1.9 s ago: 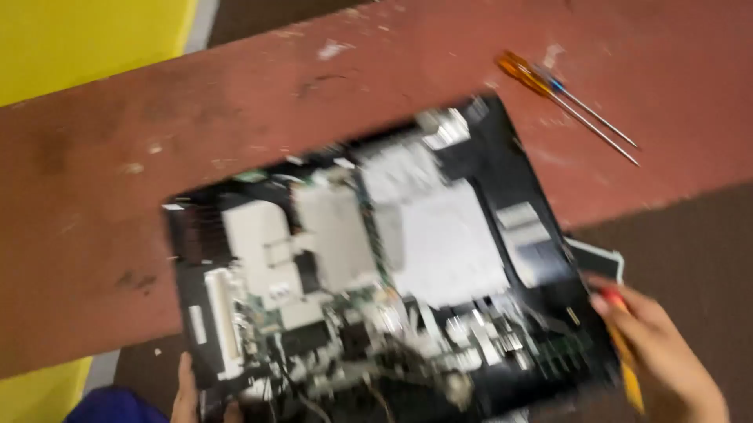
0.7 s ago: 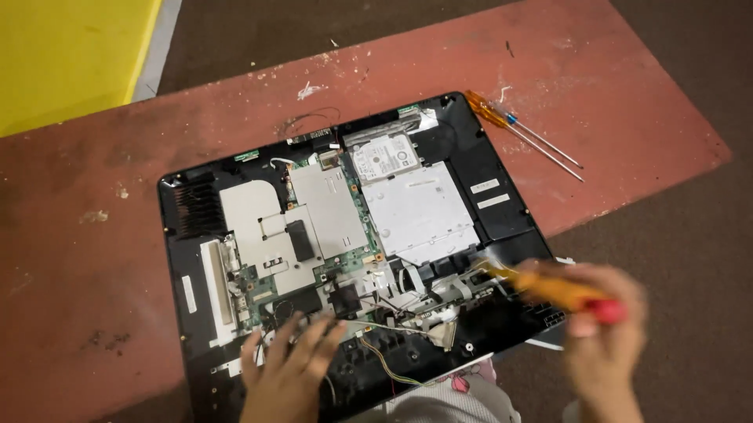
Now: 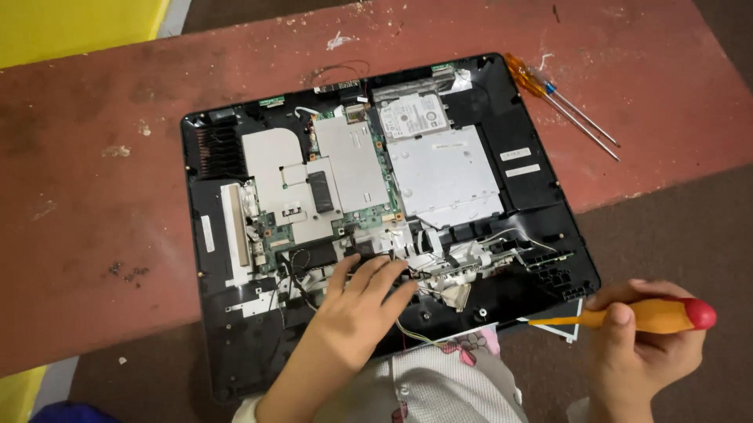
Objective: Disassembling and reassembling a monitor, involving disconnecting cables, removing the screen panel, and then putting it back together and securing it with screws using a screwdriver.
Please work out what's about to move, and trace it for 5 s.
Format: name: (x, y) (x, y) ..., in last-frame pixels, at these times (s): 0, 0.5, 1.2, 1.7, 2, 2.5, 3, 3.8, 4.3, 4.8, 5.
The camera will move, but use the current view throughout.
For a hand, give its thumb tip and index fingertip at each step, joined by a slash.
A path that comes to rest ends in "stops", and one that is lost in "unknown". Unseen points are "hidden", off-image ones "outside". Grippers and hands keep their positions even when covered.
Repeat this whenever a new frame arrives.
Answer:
yellow screwdriver with red cap: (635, 316) (464, 369) (442, 412) (548, 362) (485, 313) (567, 147) (550, 117) (561, 114) (547, 132) stops
bundle of thin multicolored wires: (406, 330) (424, 333) (408, 374) (387, 324) (457, 272) (452, 190) stops
left hand: (364, 306)/(409, 285) (403, 324)/(401, 325) (401, 371)/(414, 393) (358, 322)/(363, 309) (443, 265)/(449, 259) (309, 276)/(313, 227) (317, 296)/(317, 269) (351, 318)/(344, 278) (349, 302)/(341, 264) (316, 314)/(314, 296) (306, 322)/(307, 300)
right hand: (618, 301)/(638, 289) (455, 370)/(450, 362) outside/(417, 411) (575, 366)/(566, 354) (490, 333)/(478, 277) (573, 173)/(588, 128) (562, 140)/(568, 113) (577, 163)/(581, 172) (587, 171)/(586, 169) (389, 295)/(390, 280) (382, 298)/(390, 291)

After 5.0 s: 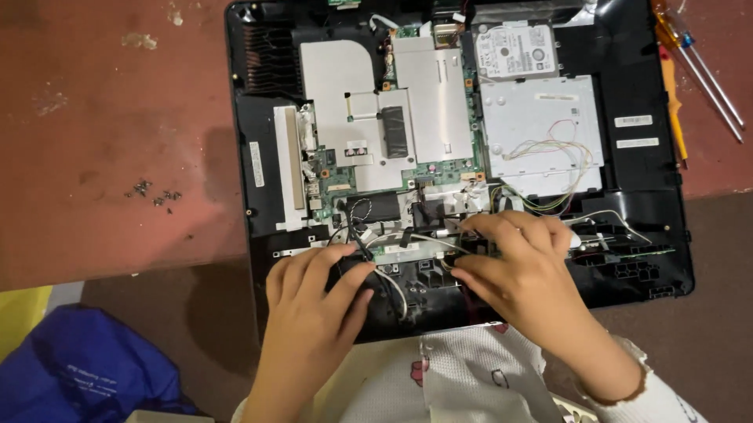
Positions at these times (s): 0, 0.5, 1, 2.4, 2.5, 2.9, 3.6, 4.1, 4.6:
grey cable with yellow connector: (426, 239) (426, 239) (412, 242) (375, 246) (375, 245) (410, 240) (359, 235) (336, 277) (329, 302)
thin black cable: (353, 223) (353, 223) (353, 223) (353, 220) (355, 220) (374, 205) (367, 210) (383, 231) (350, 186)
left hand: (365, 291)/(370, 268) (368, 285)/(371, 267) (367, 286)/(369, 265) (355, 238)/(355, 236) (358, 241)/(358, 237) (360, 226)/(354, 250) (319, 234)/(323, 225) (274, 223)/(315, 247) (283, 242)/(294, 279)
right hand: (452, 275)/(463, 270) (444, 258)/(445, 240) (438, 264)/(439, 242) (364, 236)/(356, 237) (367, 235)/(361, 234) (385, 198)/(368, 182) (401, 228)/(376, 209) (421, 222)/(403, 221) (437, 229)/(422, 223)

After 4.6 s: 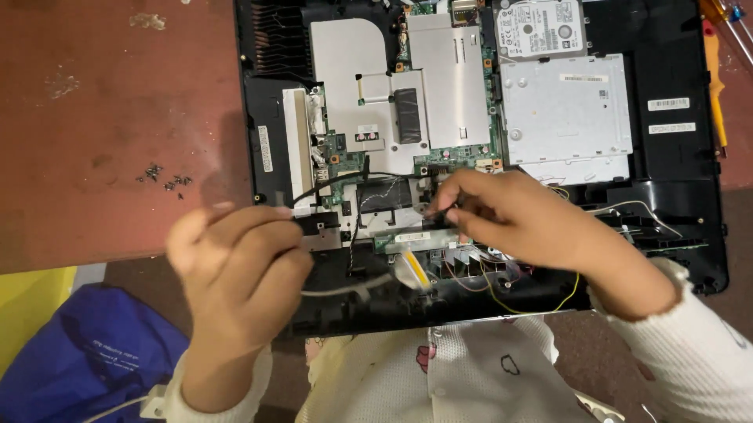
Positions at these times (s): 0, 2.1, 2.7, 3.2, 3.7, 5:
grey cable with yellow connector: (341, 290) (216, 175) (209, 168) (223, 164) (231, 172) (234, 167)
thin black cable: (365, 174) (353, 152) (368, 144) (366, 147) (368, 150) (371, 150)
left hand: (295, 231)/(306, 268) (303, 148)/(286, 127) (269, 127)/(248, 109) (282, 124)/(271, 113) (291, 125)/(286, 116) (293, 124)/(288, 114)
right hand: (453, 220)/(438, 214) (729, 221)/(716, 211) (381, 222)/(375, 218) (376, 223)/(358, 221) (370, 237)/(361, 230) (401, 247)/(375, 233)

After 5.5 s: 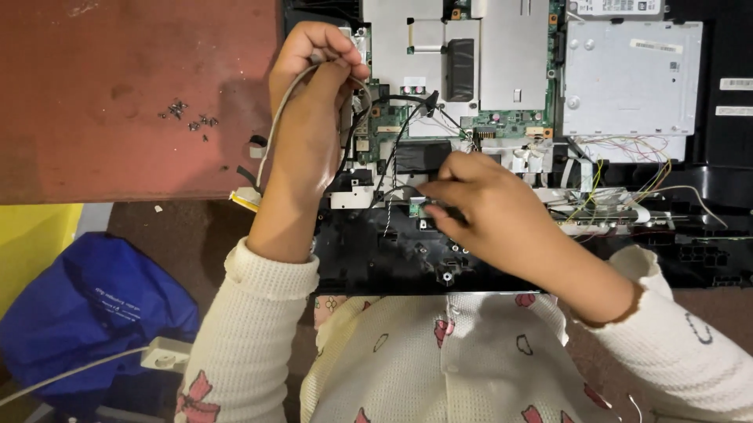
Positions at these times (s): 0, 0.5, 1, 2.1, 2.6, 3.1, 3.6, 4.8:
grey cable with yellow connector: (279, 110) (279, 107) (280, 106) (278, 107) (277, 108) (278, 105) (276, 105) (458, 212)
thin black cable: (425, 102) (422, 101) (421, 101) (418, 100) (418, 99) (418, 99) (419, 98) (524, 112)
left hand: (345, 67)/(347, 53) (345, 61)/(346, 49) (344, 62)/(346, 49) (342, 64)/(344, 49) (343, 64)/(345, 49) (344, 63)/(346, 49) (342, 63)/(343, 49) (497, 272)/(478, 242)
right hand: (428, 213)/(420, 191) (426, 204)/(432, 207) (410, 190)/(418, 197) (408, 189)/(420, 198) (421, 191)/(433, 210) (430, 215)/(423, 206) (416, 226)/(424, 199) (580, 103)/(559, 84)

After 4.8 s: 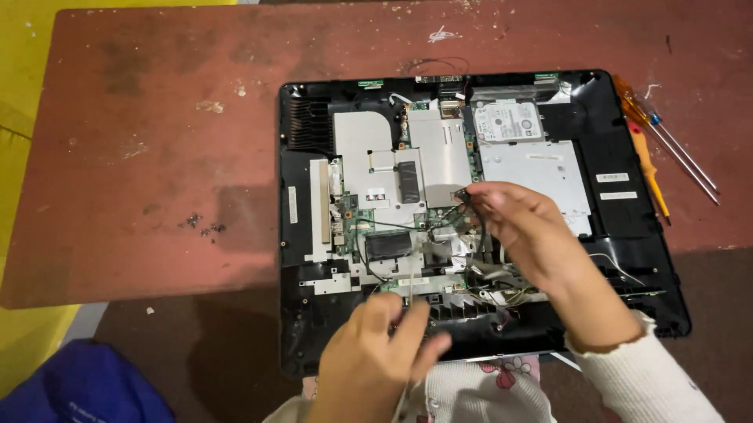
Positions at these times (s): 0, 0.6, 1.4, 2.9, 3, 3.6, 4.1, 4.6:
grey cable with yellow connector: (412, 288) (420, 330) stops
thin black cable: (453, 209) (412, 220) (408, 219) (360, 238) (359, 242) (358, 240) (355, 235) (353, 234)
left hand: (448, 336)/(429, 311) (395, 275)/(407, 249) (395, 208)/(408, 213) (350, 233)/(352, 231) (345, 231)/(350, 236) (349, 221)/(343, 232) (350, 226)/(343, 233) (341, 224)/(344, 226)
right hand: (489, 201)/(474, 189) (429, 208)/(429, 183) (426, 234)/(427, 220) (377, 242)/(366, 230) (373, 250)/(368, 237) (368, 261)/(363, 248) (383, 239)/(374, 234) (366, 233)/(364, 231)

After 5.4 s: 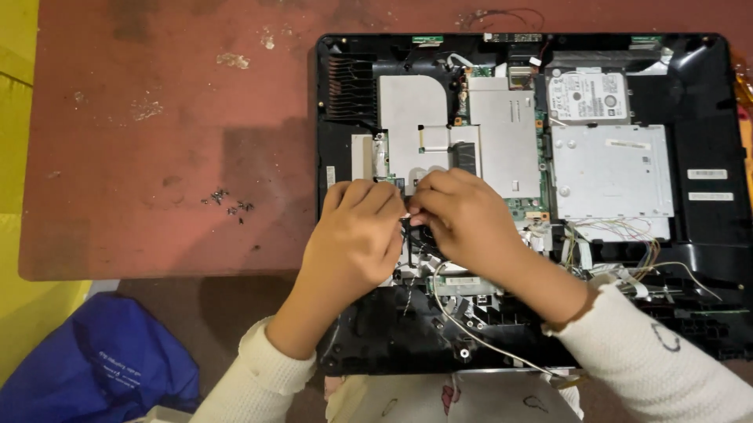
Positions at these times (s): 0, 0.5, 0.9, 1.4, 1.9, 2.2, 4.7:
thin black cable: (407, 226) (408, 226) (409, 222) (407, 229) (404, 238) (407, 240) (437, 259)
right hand: (419, 215)/(420, 215) (419, 221)/(426, 215) (413, 229)/(417, 212) (408, 221)/(417, 215) (549, 199)/(527, 191) (563, 295)/(549, 279) (675, 369)/(697, 277)

